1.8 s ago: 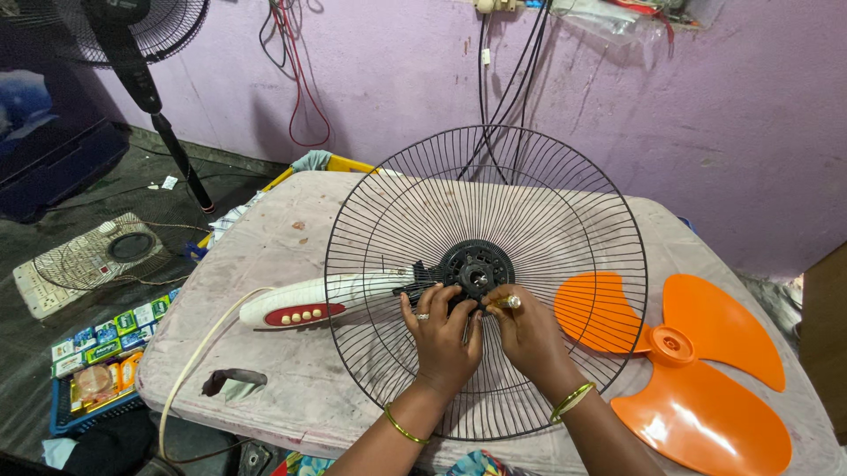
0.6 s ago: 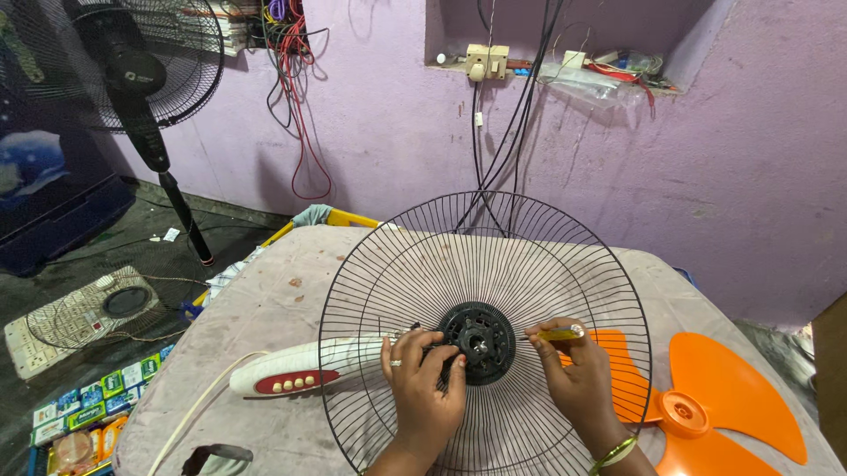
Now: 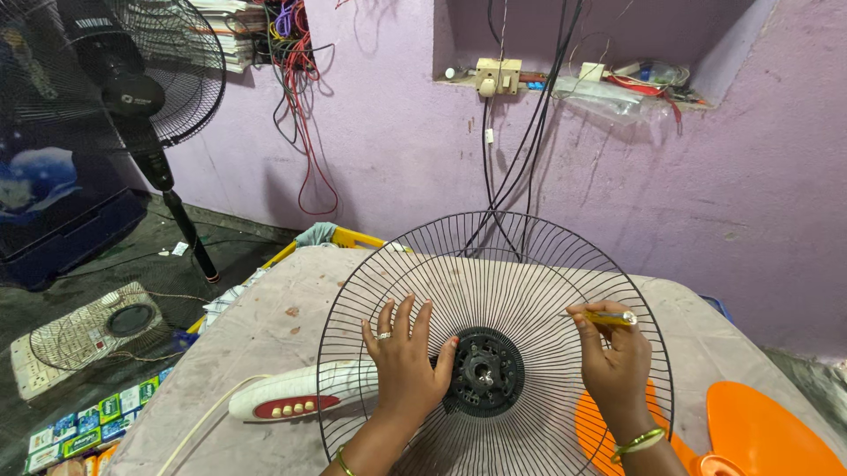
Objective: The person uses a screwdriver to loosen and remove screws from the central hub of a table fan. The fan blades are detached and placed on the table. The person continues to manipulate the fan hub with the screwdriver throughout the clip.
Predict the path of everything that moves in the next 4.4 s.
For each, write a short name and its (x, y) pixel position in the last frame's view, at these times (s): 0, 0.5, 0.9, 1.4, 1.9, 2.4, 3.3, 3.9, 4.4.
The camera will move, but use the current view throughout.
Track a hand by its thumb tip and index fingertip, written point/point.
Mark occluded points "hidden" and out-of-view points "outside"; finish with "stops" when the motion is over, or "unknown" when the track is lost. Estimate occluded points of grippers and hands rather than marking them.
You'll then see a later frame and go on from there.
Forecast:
yellow-handled screwdriver: (600, 317) (542, 267) (536, 278) (535, 266) (516, 296) (534, 287) (532, 291) stops
left hand: (452, 341)/(426, 305) (458, 319)/(433, 288) (460, 309)/(436, 280) (466, 299)/(445, 269) (467, 295)/(447, 266) (466, 294)/(446, 265) (477, 299)/(446, 266) stops
right hand: (579, 313)/(587, 307) (524, 271)/(528, 265) (522, 284)/(522, 276) (518, 275)/(520, 262) (505, 309)/(506, 296) (523, 298)/(521, 287) (512, 294)/(524, 286) stops

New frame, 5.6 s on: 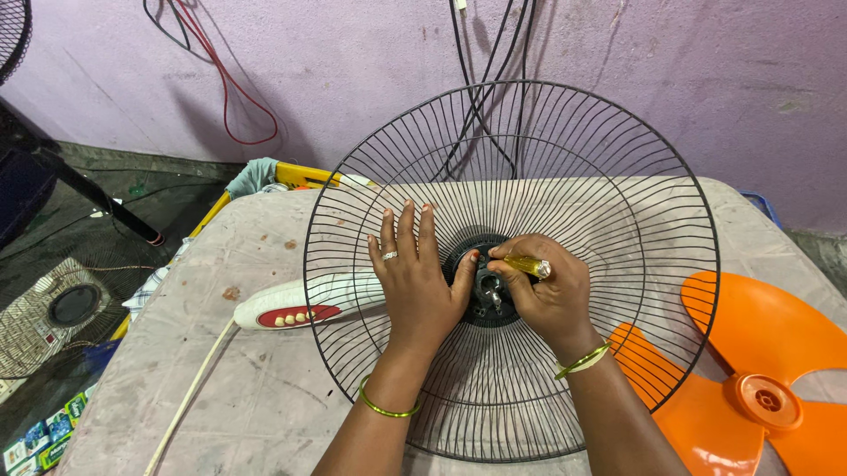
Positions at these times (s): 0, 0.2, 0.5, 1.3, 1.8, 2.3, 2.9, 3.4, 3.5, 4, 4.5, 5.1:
yellow-handled screwdriver: (520, 263) (522, 263) (539, 258) (623, 226) (619, 224) (615, 225) (609, 223) (584, 232) (574, 236) (557, 243) (536, 256) (541, 256)
left hand: (471, 253)/(423, 208) (472, 253)/(425, 209) (471, 253)/(424, 209) (424, 250)/(386, 223) (428, 250)/(401, 226) (430, 252)/(401, 227) (430, 250)/(403, 225) stops
right hand: (493, 264)/(505, 256) (493, 260)/(507, 254) (507, 255)/(520, 254) (622, 215)/(615, 220) (619, 212)/(611, 215) (615, 212)/(606, 216) (605, 213)/(599, 215) (560, 228)/(568, 215) (547, 235)/(560, 216) (528, 249)/(581, 198) (509, 260)/(550, 222) (514, 255)/(558, 236)

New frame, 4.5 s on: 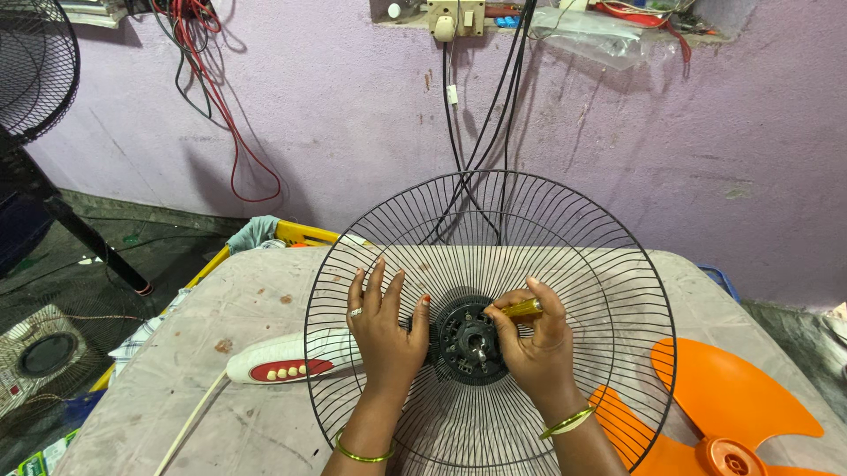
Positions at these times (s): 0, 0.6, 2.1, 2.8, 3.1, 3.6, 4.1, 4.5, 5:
yellow-handled screwdriver: (516, 309) (521, 310) (507, 303) (489, 316) (491, 317) (489, 317) (598, 299) (614, 323) (607, 327)
left hand: (425, 300)/(401, 275) (424, 299)/(401, 274) (436, 304)/(401, 273) (437, 303)/(403, 274) (436, 302)/(402, 274) (436, 302)/(401, 274) (463, 352)/(466, 334) (482, 365)/(487, 350) (490, 366)/(485, 355)
right hand: (493, 312)/(528, 280) (497, 308)/(535, 293) (490, 313)/(515, 270) (472, 317)/(495, 303) (476, 319)/(495, 305) (471, 323)/(486, 307) (571, 295)/(621, 271) (580, 315)/(643, 290) (570, 320)/(633, 293)

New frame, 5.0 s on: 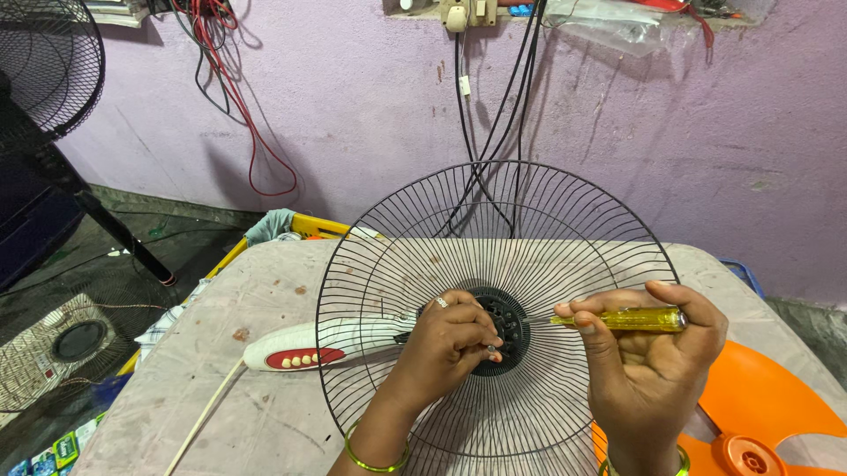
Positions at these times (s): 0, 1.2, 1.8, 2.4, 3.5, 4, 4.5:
yellow-handled screwdriver: (622, 319) (608, 326) (595, 328) (595, 328) (562, 330) (561, 329) (577, 345)
right hand: (584, 311)/(650, 283) (573, 321)/(632, 290) (561, 324)/(612, 291) (559, 326)/(611, 292) (536, 332)/(571, 295) (533, 333)/(567, 293) (548, 346)/(595, 306)

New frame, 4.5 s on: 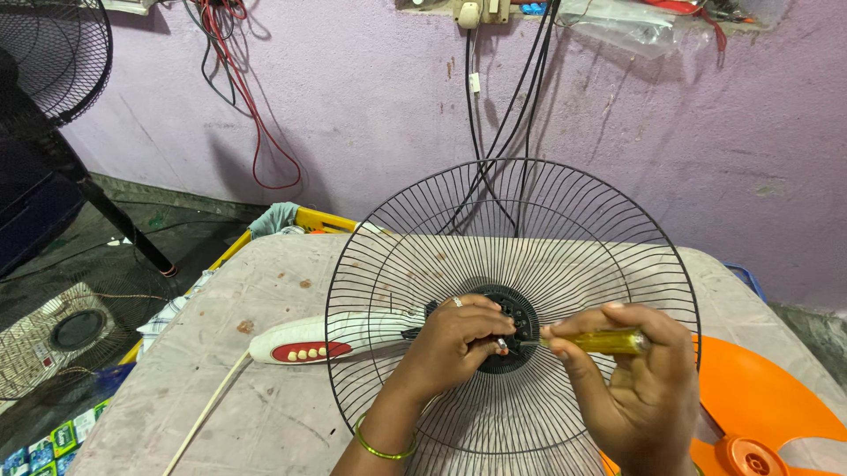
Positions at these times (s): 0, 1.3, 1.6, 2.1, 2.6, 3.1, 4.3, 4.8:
yellow-handled screwdriver: (592, 342) (535, 388) (541, 379) (571, 363) (508, 450) (528, 426) (542, 398) (529, 413)
left hand: (502, 348)/(511, 331) (465, 312)/(471, 292) (469, 317)/(477, 298) (469, 319)/(477, 300) (449, 312)/(461, 294) (407, 292)/(430, 276) (415, 292)/(435, 280) (419, 291)/(436, 281)
right hand: (561, 344)/(610, 304) (516, 384)/(537, 382) (522, 375)/(545, 371) (562, 355)/(580, 349) (487, 419)/(509, 429) (502, 412)/(512, 412) (512, 397)/(519, 400) (499, 411)/(506, 408)

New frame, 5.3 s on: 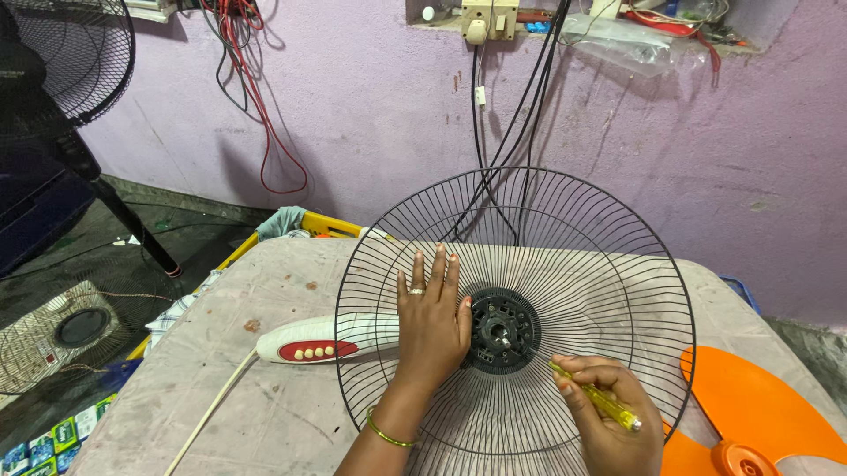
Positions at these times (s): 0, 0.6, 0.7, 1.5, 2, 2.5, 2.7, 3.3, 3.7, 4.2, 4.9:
yellow-handled screwdriver: (598, 398) (588, 371) (577, 373) (582, 380) (570, 380) (574, 383) (567, 384) (560, 399) (552, 398) (572, 401) (592, 363)
left hand: (465, 297)/(451, 255) (477, 366)/(457, 316) (480, 371)/(455, 318) (486, 377)/(453, 320) stops
right hand: (565, 380)/(574, 380) (566, 366)/(567, 351) (557, 369)/(560, 355) (557, 370)/(563, 369) (547, 373)/(556, 370) (546, 374)/(559, 368) (541, 376)/(555, 371) (533, 387)/(546, 381) (531, 384)/(545, 384) (542, 382)/(553, 381) (563, 356)/(566, 356)

